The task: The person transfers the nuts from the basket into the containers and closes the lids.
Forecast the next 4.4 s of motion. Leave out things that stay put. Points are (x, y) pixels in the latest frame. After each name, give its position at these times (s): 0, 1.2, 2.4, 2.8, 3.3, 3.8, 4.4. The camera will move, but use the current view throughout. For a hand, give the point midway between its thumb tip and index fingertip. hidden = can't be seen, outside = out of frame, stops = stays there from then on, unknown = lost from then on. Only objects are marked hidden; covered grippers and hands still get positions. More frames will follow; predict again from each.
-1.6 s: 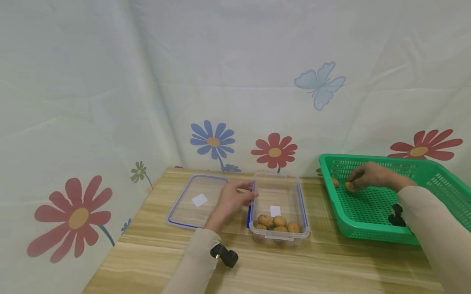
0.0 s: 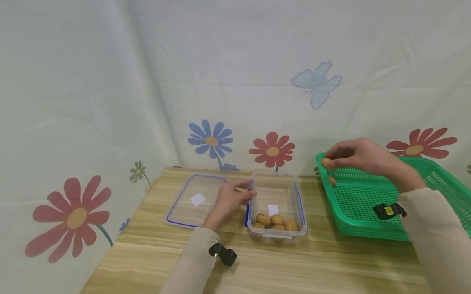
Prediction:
small light-brown walnut: (327, 163) (307, 172) (278, 190) (271, 197) (267, 202) (264, 205) (262, 207)
right hand: (319, 162) (301, 170) (273, 188) (265, 194) (261, 199) (256, 202) (255, 204)

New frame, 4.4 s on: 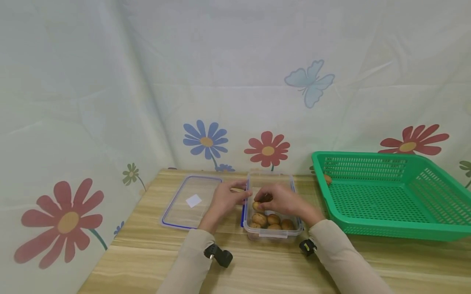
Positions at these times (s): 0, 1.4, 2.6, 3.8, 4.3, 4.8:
right hand: (251, 203) (252, 202) (285, 175) (315, 160) (319, 164) (319, 170)

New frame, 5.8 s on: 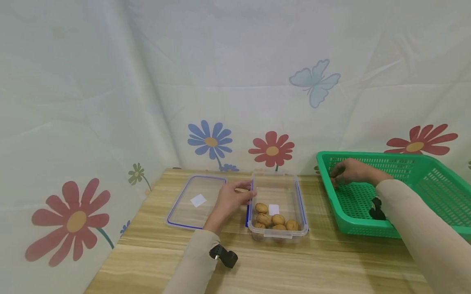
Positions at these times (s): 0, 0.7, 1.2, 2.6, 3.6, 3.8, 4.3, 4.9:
darker brown walnut: (334, 180) (334, 173) (334, 162) (304, 164) (281, 185) (278, 191) (276, 196) (276, 204)
right hand: (326, 178) (326, 169) (328, 159) (300, 163) (277, 184) (274, 188) (271, 193) (269, 201)

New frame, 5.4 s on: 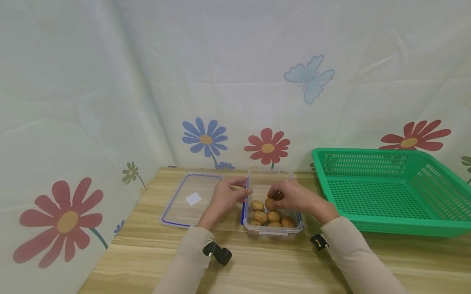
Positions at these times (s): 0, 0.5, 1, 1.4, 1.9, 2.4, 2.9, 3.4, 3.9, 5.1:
left hand: (245, 184) (245, 183) (245, 184) (245, 184) (245, 183) (244, 183) (239, 178) (214, 165) (193, 161) (177, 178)
right hand: (264, 201) (263, 202) (263, 202) (265, 200) (265, 199) (266, 195) (260, 183) (237, 171) (216, 169) (210, 185)

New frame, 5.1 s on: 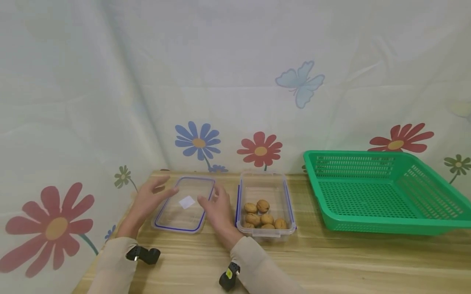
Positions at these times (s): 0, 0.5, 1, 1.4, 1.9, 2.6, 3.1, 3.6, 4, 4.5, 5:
clear plastic lid with blue seal: (186, 203) (186, 203) (185, 204) (182, 203) (183, 195) (209, 185) (234, 183) (255, 181) (263, 181) (266, 178) (266, 166)
left hand: (170, 181) (167, 189) (162, 197) (159, 194) (160, 187) (183, 177) (207, 175) (226, 173) (231, 172) (233, 170) (234, 167)
right hand: (204, 188) (206, 196) (202, 201) (202, 199) (204, 192) (230, 181) (258, 178) (276, 176) (283, 175) stops

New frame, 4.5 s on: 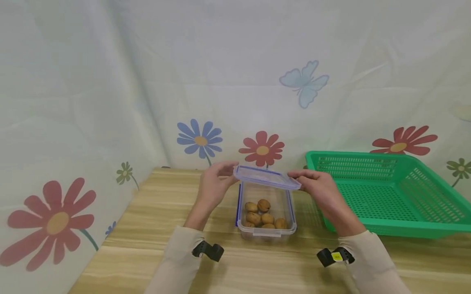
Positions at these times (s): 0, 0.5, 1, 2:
clear plastic lid with blue seal: (267, 177) (268, 166) (269, 168) (267, 182)
right hand: (286, 175) (285, 172) (289, 164) (283, 171)

